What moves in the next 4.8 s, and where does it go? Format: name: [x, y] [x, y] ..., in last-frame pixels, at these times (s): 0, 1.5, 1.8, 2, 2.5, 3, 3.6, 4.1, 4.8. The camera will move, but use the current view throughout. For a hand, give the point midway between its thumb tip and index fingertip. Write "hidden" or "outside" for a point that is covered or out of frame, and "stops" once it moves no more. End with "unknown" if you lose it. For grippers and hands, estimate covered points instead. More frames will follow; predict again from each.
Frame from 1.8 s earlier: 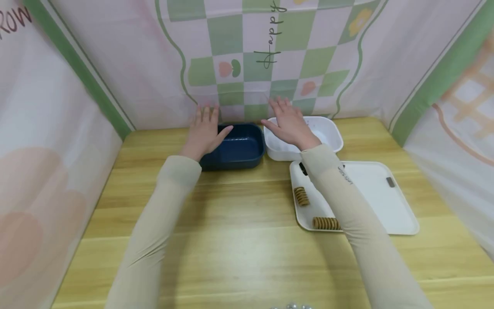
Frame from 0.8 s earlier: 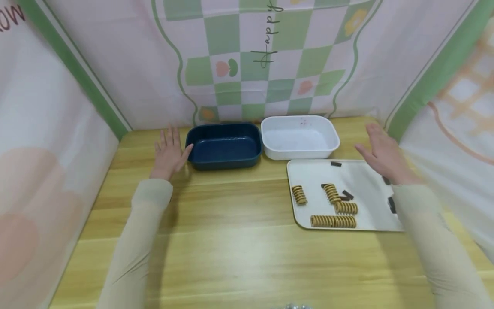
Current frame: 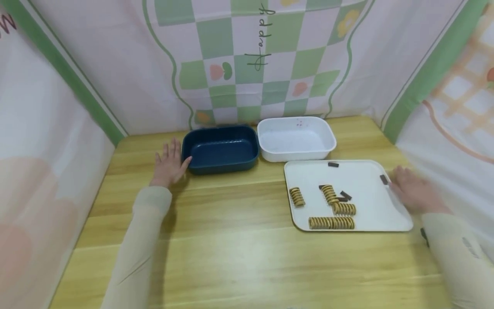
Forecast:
white rectangular tray: [347, 196] hidden hidden [310, 203] [306, 206] [307, 205] [283, 210] [268, 208] [259, 209]

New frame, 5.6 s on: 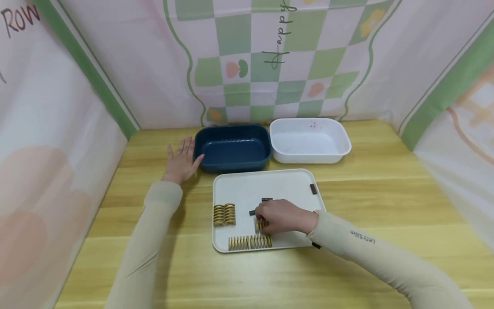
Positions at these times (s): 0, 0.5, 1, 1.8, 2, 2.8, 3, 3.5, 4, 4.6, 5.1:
large gold spring: [262, 225] [262, 223] [260, 214] [272, 163] [277, 148] [283, 142] [281, 144] [282, 143] [280, 147] stops
right hand: [273, 227] [274, 227] [270, 218] [281, 162] [286, 149] [291, 141] [290, 143] [290, 145] [292, 148] [287, 142] [269, 231]

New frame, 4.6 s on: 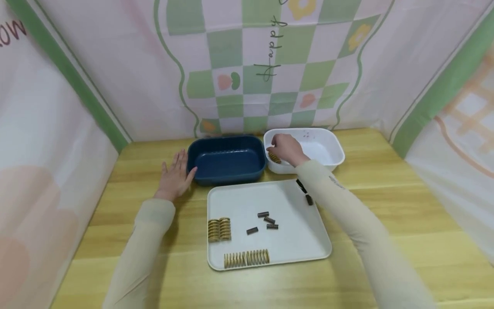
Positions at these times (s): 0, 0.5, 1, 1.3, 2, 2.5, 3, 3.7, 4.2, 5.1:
large gold spring: [258, 257] [258, 257] [257, 258] [256, 258] [268, 159] [287, 150] [283, 157] stops
right hand: [281, 151] [265, 244] [271, 254] [271, 255] [280, 167] [296, 152] [292, 156] [293, 154] [264, 195] [245, 259]

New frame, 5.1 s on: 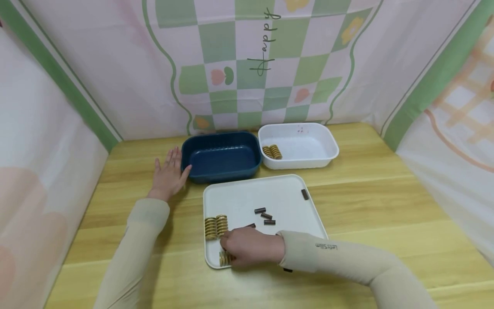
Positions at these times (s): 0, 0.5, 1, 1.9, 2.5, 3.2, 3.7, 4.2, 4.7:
large gold spring: [228, 257] [225, 257] [227, 251] [243, 203] [273, 151] [287, 146] stops
right hand: [242, 255] [241, 256] [244, 251] [254, 203] [284, 149] [296, 148] [296, 150] [296, 143] [253, 172]

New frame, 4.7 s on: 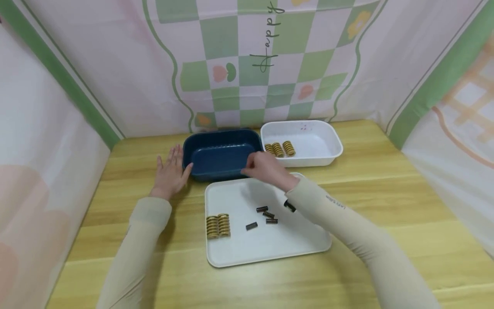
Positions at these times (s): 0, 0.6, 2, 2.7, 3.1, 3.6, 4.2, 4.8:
large gold spring: [224, 225] [224, 224] [242, 183] [287, 131] [300, 136] [294, 147] stops
right hand: [255, 171] [235, 222] [251, 179] [298, 127] [309, 133] [305, 144] [305, 143] [254, 166]

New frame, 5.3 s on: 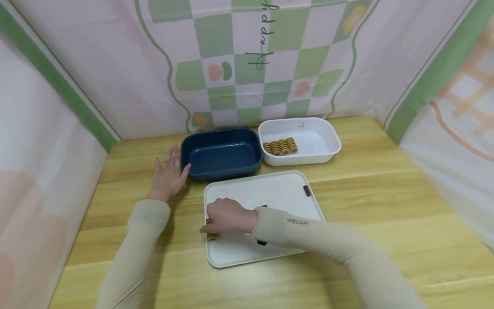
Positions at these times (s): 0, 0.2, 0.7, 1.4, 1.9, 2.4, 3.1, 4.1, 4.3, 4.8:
large gold spring: [211, 228] [210, 228] [212, 222] [214, 208] [235, 169] [268, 129] [303, 140] [299, 144] stops
right hand: [220, 229] [219, 233] [231, 223] [229, 212] [248, 172] [281, 130] [315, 142] [315, 143] [320, 130] [333, 125]

